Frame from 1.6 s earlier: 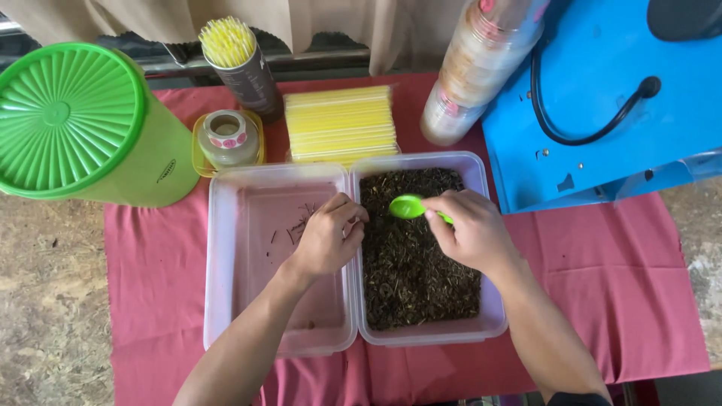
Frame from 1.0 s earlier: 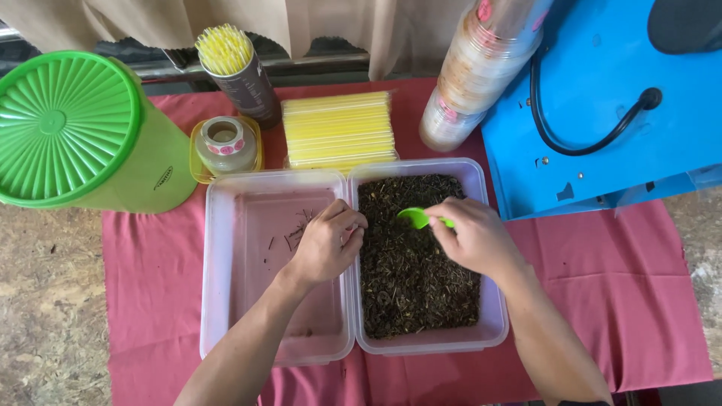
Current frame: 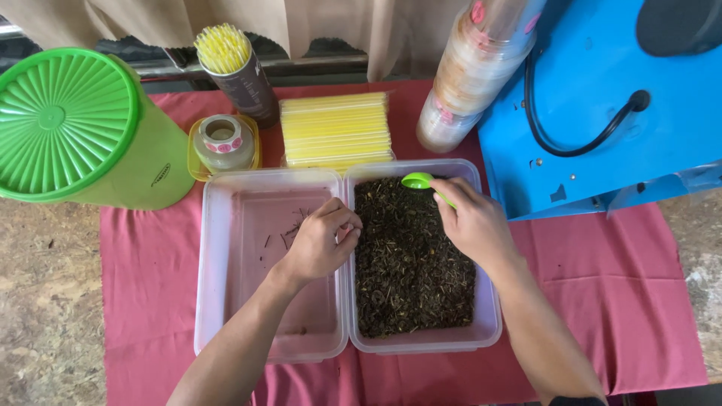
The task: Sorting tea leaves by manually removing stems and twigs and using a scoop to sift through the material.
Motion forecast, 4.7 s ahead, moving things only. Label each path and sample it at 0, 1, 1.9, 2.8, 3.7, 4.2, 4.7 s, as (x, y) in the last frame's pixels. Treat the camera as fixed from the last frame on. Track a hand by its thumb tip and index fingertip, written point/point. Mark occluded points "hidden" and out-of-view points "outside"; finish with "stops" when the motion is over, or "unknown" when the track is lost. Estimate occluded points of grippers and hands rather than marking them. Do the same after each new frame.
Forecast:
green plastic spoon: (426, 183) (429, 227) (414, 233) (410, 242) (409, 237) (407, 240) (404, 244)
left hand: (357, 232)/(359, 226) (367, 274)/(370, 264) (375, 249)/(376, 244) (373, 257)/(371, 253) (372, 247)/(378, 240) (378, 247)/(378, 235) (378, 245)/(371, 242)
right hand: (436, 195)/(427, 186) (446, 229)/(439, 236) (425, 227)/(422, 233) (422, 235)/(418, 240) (421, 232)/(416, 232) (422, 233)/(415, 235) (415, 237)/(408, 240)

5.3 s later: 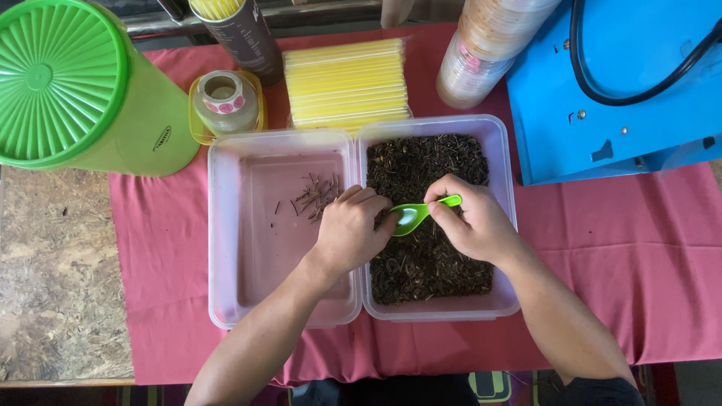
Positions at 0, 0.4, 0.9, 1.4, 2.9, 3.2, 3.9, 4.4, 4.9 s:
green plastic spoon: (421, 212) (428, 202) (443, 193) (417, 197) (432, 188) (433, 190) (431, 193) (431, 193) (445, 186)
left hand: (394, 215)/(387, 209) (385, 206)/(381, 208) (384, 198)/(381, 199) (384, 202)/(382, 199) (386, 206)/(389, 203) (389, 208)/(391, 204) (393, 216)/(393, 200) (393, 218)/(395, 210) (383, 202)/(390, 197)
right hand: (431, 205)/(427, 207) (440, 199)/(437, 202) (459, 194)/(453, 202) (435, 205)/(426, 212) (450, 181)/(444, 181) (450, 183)/(443, 182) (447, 188)/(439, 184) (446, 188)/(440, 184) (463, 180)/(456, 184)

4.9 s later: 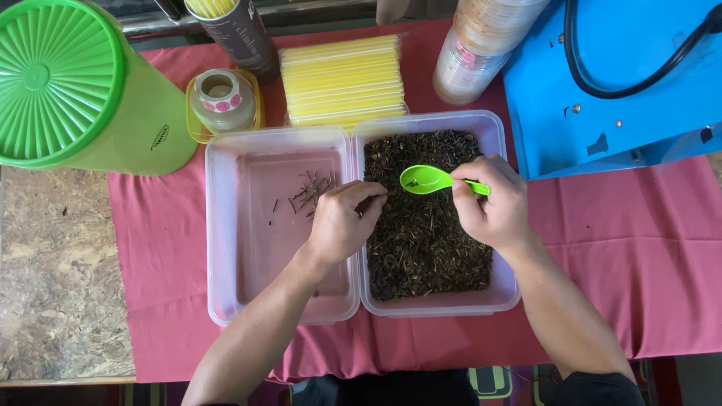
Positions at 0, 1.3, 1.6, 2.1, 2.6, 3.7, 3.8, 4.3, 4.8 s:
green plastic spoon: (441, 180) (431, 192) (434, 193) (442, 187) (424, 197) (425, 164) (424, 161) (431, 180) (436, 185)
left hand: (380, 197)/(386, 192) (381, 195)/(386, 191) (379, 194)/(384, 190) (377, 190)/(384, 185) (308, 200)/(314, 195) (365, 208)/(369, 204) (376, 207)/(377, 194) stops
right hand: (459, 174)/(452, 178) (448, 184)/(444, 193) (450, 184)/(446, 189) (462, 180)/(455, 183) (443, 192)/(438, 189) (439, 177)/(426, 167) (438, 175)/(426, 162) (438, 180)/(434, 179) (450, 186)/(444, 189)

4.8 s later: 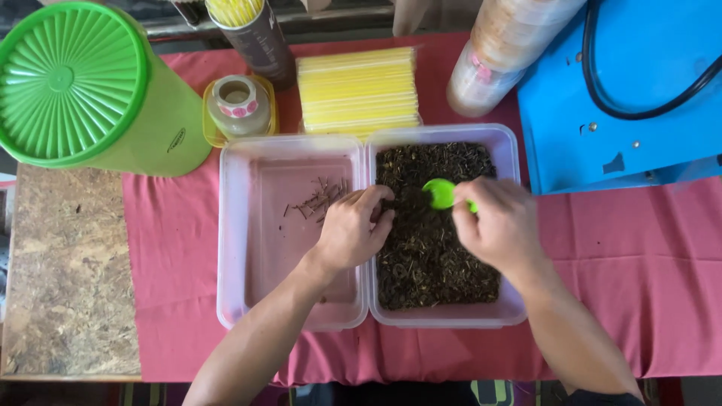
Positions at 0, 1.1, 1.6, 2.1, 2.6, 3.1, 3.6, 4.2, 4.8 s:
green plastic spoon: (448, 196) (438, 188) (488, 184) (463, 195) (464, 200) (444, 207) (440, 202) (440, 197) (440, 195)
left hand: (391, 214)/(392, 199) (387, 213)/(393, 201) (384, 213)/(393, 205) (383, 212)/(388, 208) (385, 211)/(387, 206) (390, 223)/(387, 213) (391, 220)/(389, 212) (389, 216)/(392, 213) (377, 199)/(383, 191)
right hand: (462, 198)/(455, 200) (454, 204)/(445, 207) (498, 185)/(503, 191) (455, 193)/(455, 200) (480, 196)/(472, 204) (456, 203)/(450, 206) (454, 199)/(445, 203) stops

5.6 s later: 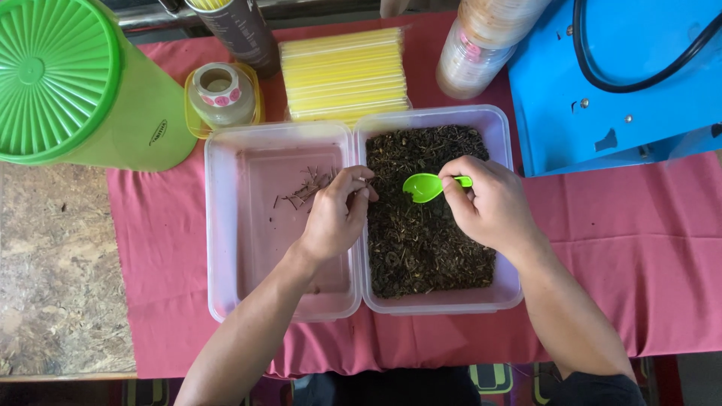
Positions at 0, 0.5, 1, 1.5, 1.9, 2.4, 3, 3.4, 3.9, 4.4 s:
green plastic spoon: (434, 185) (435, 185) (440, 184) (443, 198) (439, 184) (440, 187) (430, 194) (434, 183) (464, 172) (455, 175)
left hand: (363, 191)/(371, 176) (372, 195)/(375, 190) (379, 196)/(380, 192) (385, 203)/(388, 196) (388, 205)/(390, 201) (387, 201)/(389, 197) (390, 199)/(388, 195) (384, 194)/(383, 199) (370, 179)/(378, 181) (379, 213)/(386, 213)
right hand: (445, 177)/(441, 179) (447, 177)/(442, 180) (453, 175)/(447, 177) (460, 183)/(453, 192) (456, 174)/(449, 182) (455, 176)/(448, 180) (444, 178)/(439, 183) (450, 174)/(441, 177) (479, 165)/(473, 172) (465, 166)/(457, 170)

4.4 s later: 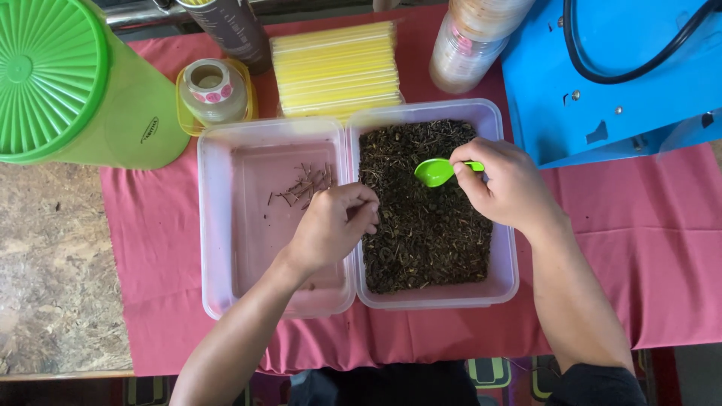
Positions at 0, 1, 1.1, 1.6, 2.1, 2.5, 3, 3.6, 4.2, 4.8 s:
green plastic spoon: (447, 169) (426, 184) (426, 184) (427, 187) (426, 187) (429, 187) (436, 159) (422, 162) (432, 174) (432, 183)
left hand: (371, 207)/(379, 208) (377, 197)/(380, 191) (383, 201)/(384, 196) (391, 201)/(385, 197) (383, 191)/(382, 191) (387, 192)/(383, 196) (356, 174)/(362, 195) (361, 171)/(370, 187) (381, 186)/(382, 200) (389, 193)/(389, 191)
right hand: (457, 160)/(449, 164) (443, 174)/(435, 175) (441, 174)/(435, 174) (443, 175)/(437, 179) (439, 177)/(433, 181) (443, 175)/(438, 179) (447, 169)/(435, 166) (431, 167)/(423, 161) (443, 161)/(435, 166) (447, 166)/(439, 174)

